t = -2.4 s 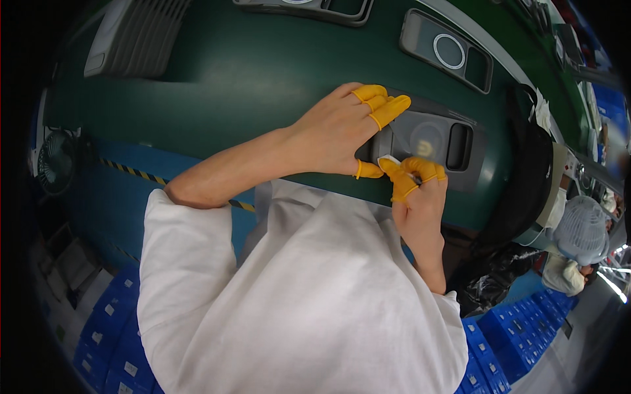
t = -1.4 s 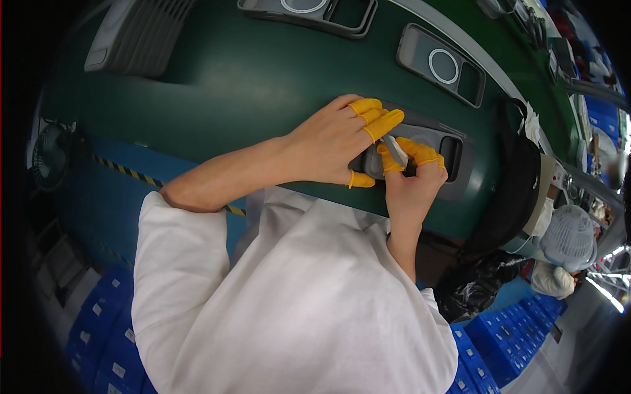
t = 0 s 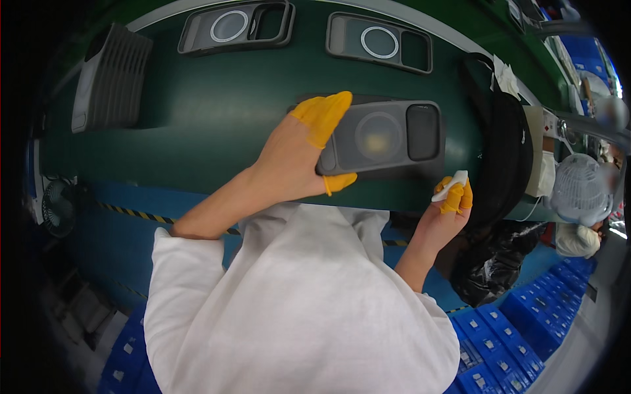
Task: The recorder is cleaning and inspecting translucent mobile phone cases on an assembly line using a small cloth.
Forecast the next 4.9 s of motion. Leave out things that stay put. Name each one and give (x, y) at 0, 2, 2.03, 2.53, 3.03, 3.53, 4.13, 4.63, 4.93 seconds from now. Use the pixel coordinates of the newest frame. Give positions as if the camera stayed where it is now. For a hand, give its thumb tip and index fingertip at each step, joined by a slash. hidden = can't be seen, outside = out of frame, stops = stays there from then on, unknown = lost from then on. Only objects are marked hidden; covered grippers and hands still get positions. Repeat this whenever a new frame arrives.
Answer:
translucent gray phone case: (380, 137) (385, 165) (384, 165) (287, 95) (85, 82) (92, 74) (78, 83) stops
small white cloth: (452, 184) hidden hidden (405, 126) (436, 131) (438, 136) (428, 153) (421, 159) (419, 155)
left hand: (347, 175)/(347, 101) (338, 202)/(345, 135) (338, 201)/(344, 134) (281, 158)/(190, 67) (96, 96)/(69, 119) (100, 97)/(74, 112) (337, 124)/(354, 64) (417, 157)/(418, 143) (415, 142)/(416, 135)
right hand: (452, 189)/(456, 175) (424, 166)/(410, 140) (424, 163)/(410, 138) (425, 129)/(408, 109) (449, 133)/(440, 121) (451, 140)/(441, 125) (446, 156)/(440, 140) (421, 162)/(429, 140) (426, 163)/(437, 146)

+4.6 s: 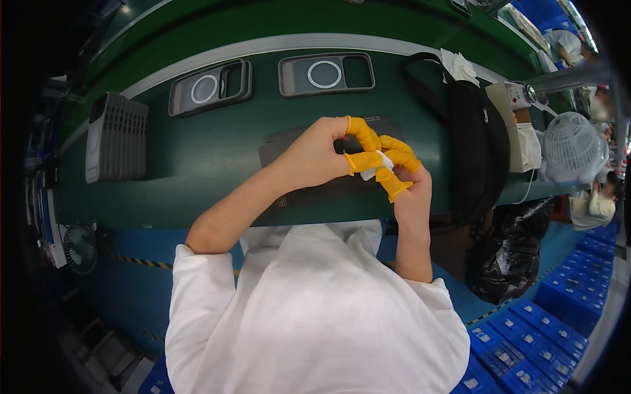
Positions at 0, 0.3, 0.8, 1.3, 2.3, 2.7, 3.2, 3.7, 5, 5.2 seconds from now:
translucent gray phone case: (326, 74) (326, 74) (332, 74) (337, 148) (341, 158) stops
small white cloth: (377, 165) (376, 163) (433, 139) (529, 98) (350, 143) (328, 148) (324, 177) (349, 179) (376, 157) (343, 156)
left hand: (371, 164)/(369, 152) (366, 152)/(367, 146) (339, 98)/(328, 46) (339, 176)/(328, 112) (310, 188)/(311, 127) (311, 189)/(319, 129) (308, 187)/(318, 128) (308, 187)/(317, 128) (321, 197)/(304, 141) (316, 197)/(294, 143)
right hand: (379, 169)/(382, 147) (387, 169)/(392, 151) (446, 138)/(435, 129) (530, 104)/(534, 104) (365, 156)/(356, 142) (346, 161)/(331, 145) (346, 174)/(327, 168) (371, 176)/(354, 172) (382, 167)/(381, 153) (346, 182)/(341, 165)

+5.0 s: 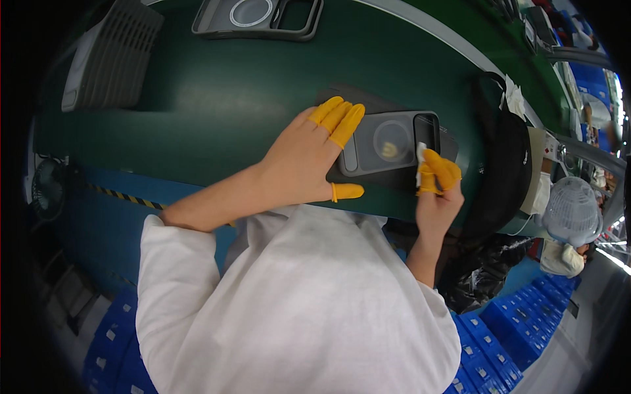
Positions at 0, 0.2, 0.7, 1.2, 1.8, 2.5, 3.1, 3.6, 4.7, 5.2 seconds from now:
small white cloth: (421, 155) (390, 143) (371, 156) (348, 158) (375, 162) (394, 147) (354, 173) (372, 167) (347, 137) (349, 160)
left hand: (355, 181)/(359, 113) (348, 178)/(345, 110) (344, 178)/(347, 112) (345, 176)/(349, 110) (344, 172)/(351, 113) (341, 169)/(346, 110) (340, 172)/(345, 109) (341, 173)/(339, 141) (338, 168)/(355, 104) (339, 169)/(355, 106)
right hand: (423, 168)/(428, 153) (383, 170)/(385, 151) (382, 178)/(380, 160) (364, 186)/(352, 163) (381, 186)/(378, 169) (400, 166)/(402, 149) (376, 192)/(360, 177) (385, 182)/(382, 164) (356, 168)/(358, 153) (358, 190)/(353, 163)

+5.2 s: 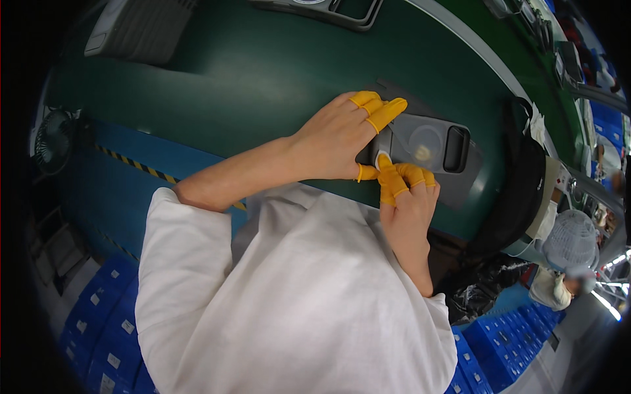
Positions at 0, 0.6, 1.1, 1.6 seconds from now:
translucent gray phone case: (421, 144) (424, 145) (422, 143) (66, 81)
small white cloth: (382, 158) (391, 137) (465, 178) (488, 183)
left hand: (369, 165)/(399, 107) (367, 165)/(401, 112) (375, 171)/(404, 131) (77, 137)/(49, 119)
right hand: (385, 188)/(385, 162) (394, 145)/(407, 136) (458, 185)/(472, 183) (492, 190)/(496, 182)

